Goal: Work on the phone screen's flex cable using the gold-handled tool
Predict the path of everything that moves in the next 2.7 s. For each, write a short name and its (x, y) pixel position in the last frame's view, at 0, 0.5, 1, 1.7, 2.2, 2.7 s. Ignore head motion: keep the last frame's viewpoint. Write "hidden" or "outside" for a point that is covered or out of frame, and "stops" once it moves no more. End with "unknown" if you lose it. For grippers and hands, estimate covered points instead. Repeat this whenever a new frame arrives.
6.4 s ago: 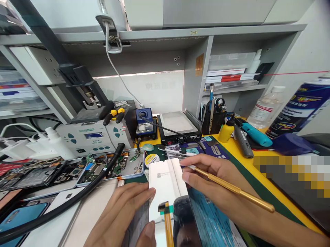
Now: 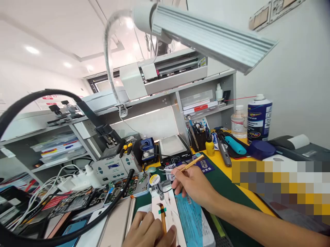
gold-handled craft knife: (189, 166) (187, 167) (187, 172) (190, 171) (193, 174) hidden

